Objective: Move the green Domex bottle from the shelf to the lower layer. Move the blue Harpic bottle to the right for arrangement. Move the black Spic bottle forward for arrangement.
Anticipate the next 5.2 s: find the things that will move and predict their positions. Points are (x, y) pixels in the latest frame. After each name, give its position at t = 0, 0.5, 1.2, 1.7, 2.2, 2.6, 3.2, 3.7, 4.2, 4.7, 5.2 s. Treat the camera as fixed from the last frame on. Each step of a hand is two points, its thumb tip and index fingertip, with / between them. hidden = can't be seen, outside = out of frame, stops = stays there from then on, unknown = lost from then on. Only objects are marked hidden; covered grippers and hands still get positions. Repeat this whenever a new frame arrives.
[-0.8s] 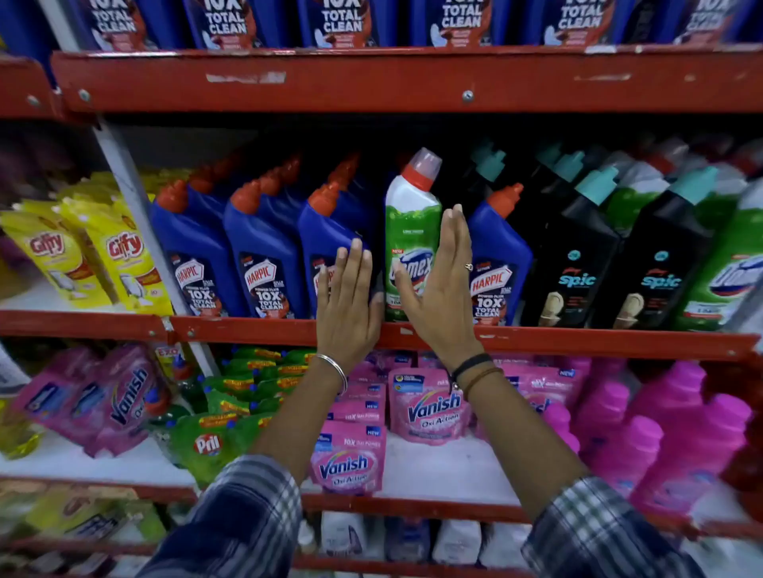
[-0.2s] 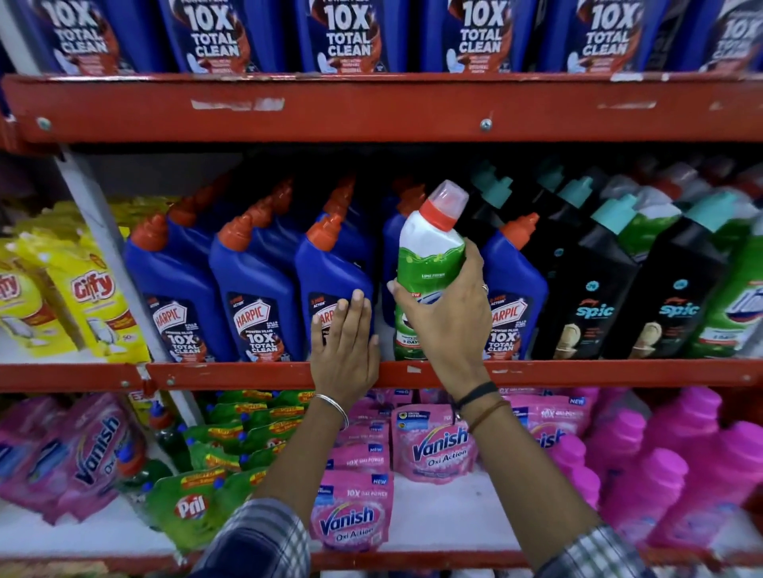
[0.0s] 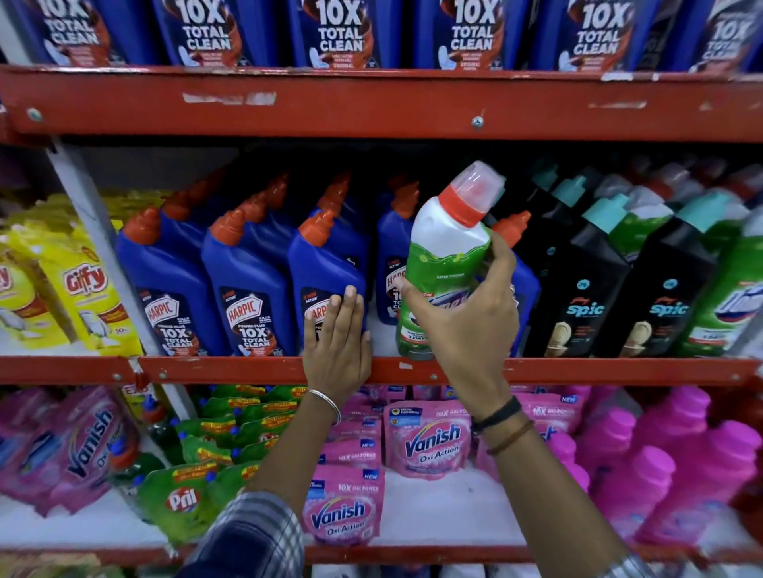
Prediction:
green Domex bottle: (442, 262) (462, 410) (450, 475) (446, 481) stops
blue Harpic bottle: (520, 286) (520, 286) (520, 286) (520, 286) (493, 287) (422, 287) (416, 290) stops
black Spic bottle: (670, 284) (670, 284) (670, 284) (670, 284) (670, 284) (670, 284) (670, 284) (670, 284) (675, 287) (652, 278) (507, 280)
right hand: (401, 278)/(485, 232) (423, 419)/(490, 383) (421, 483)/(472, 454) (444, 362)/(512, 349) (449, 320)/(524, 306) (384, 318)/(457, 297) (403, 330)/(456, 311) (651, 313)/(709, 318) (620, 306)/(707, 297) (571, 304)/(687, 291) (458, 298)/(545, 273)

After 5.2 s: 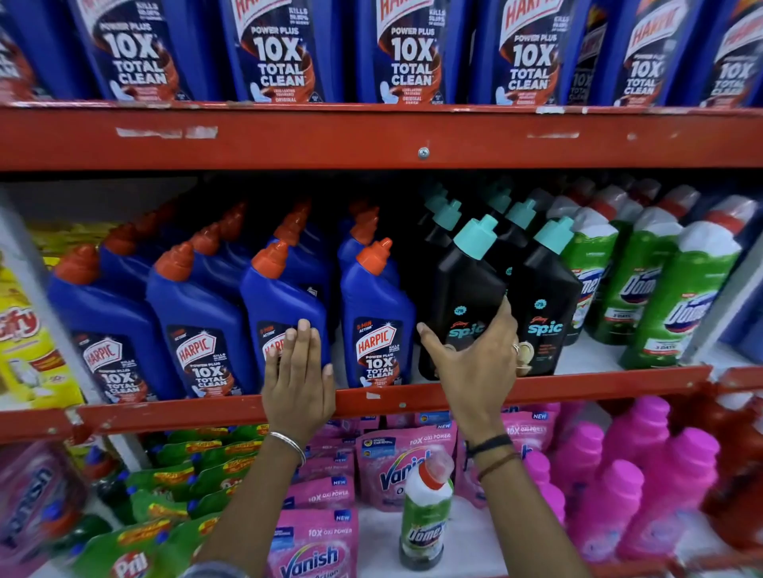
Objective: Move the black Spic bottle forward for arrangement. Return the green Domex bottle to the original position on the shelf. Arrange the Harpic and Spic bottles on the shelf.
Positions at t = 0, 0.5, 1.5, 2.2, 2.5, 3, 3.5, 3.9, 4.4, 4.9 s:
green Domex bottle: (426, 510) (426, 510) (429, 498) (547, 383) (679, 289) (640, 279) (623, 288) (623, 289) (638, 292) (638, 292)
left hand: (325, 359)/(307, 323) (325, 360)/(308, 325) (323, 357)/(303, 325) (324, 359)/(306, 325) (323, 360)/(305, 325) (323, 361)/(304, 325) (324, 360)/(304, 326) (323, 361)/(305, 325) (365, 284)/(345, 253) (382, 263)/(363, 239)
right hand: (421, 324)/(503, 295) (418, 330)/(496, 304) (400, 534)/(440, 499) (499, 425)/(553, 395) (620, 327)/(707, 303) (595, 308)/(660, 282) (587, 314)/(647, 287) (586, 319)/(647, 293) (480, 250)/(503, 219) (458, 239)/(470, 225)

